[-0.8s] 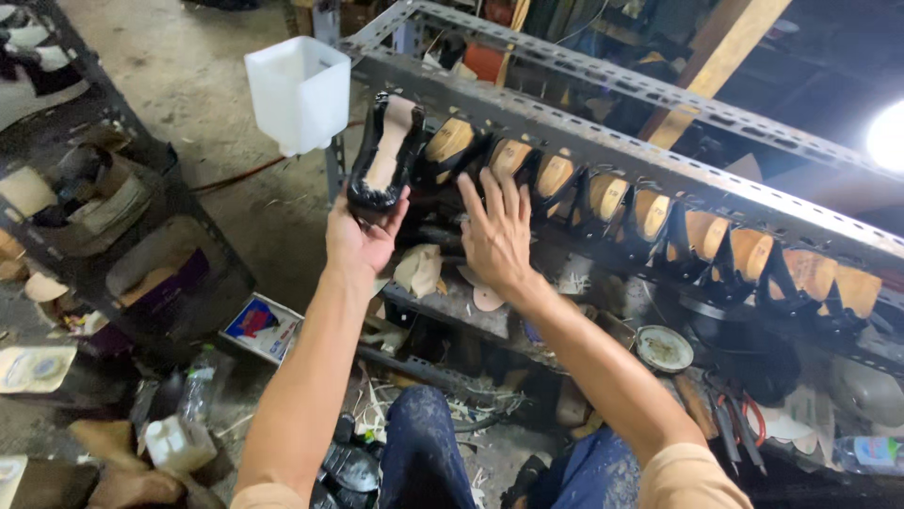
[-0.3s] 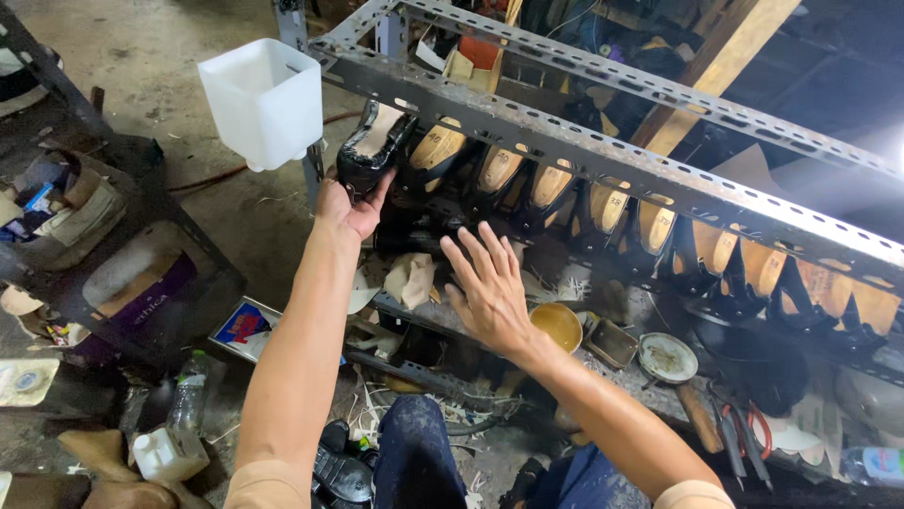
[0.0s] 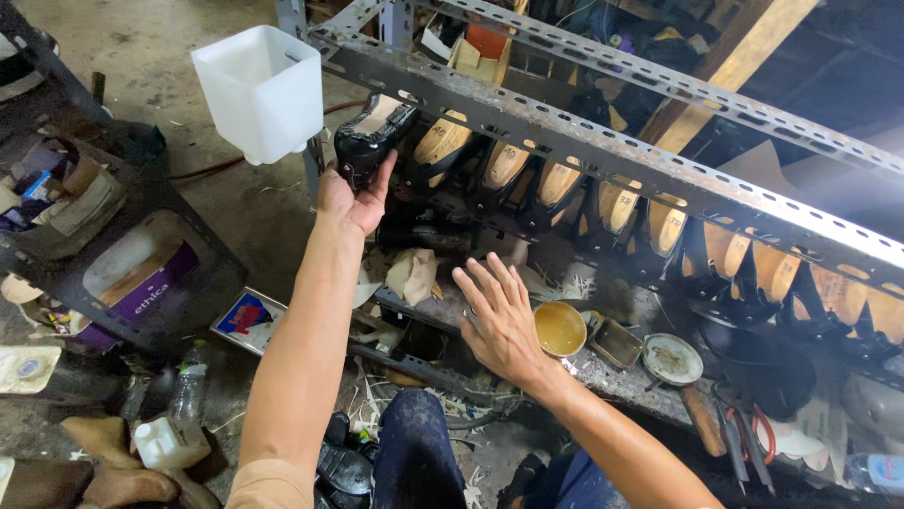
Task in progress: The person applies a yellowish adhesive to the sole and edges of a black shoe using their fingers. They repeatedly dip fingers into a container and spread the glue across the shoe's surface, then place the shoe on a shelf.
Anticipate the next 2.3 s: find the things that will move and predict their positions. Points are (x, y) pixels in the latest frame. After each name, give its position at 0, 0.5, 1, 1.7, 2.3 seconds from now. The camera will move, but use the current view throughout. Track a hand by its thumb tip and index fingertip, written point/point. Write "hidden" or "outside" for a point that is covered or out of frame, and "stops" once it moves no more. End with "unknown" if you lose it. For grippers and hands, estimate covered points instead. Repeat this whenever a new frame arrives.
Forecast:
black shoe on wooden last: (883, 327) (883, 327) (883, 327) outside outside
left hand: (347, 160)/(368, 154) (342, 186)/(360, 173) (336, 246)/(362, 235) outside/(690, 502) outside/(899, 351)
right hand: (460, 323)/(455, 277) (464, 344)/(461, 298) (510, 380)/(520, 342) outside outside

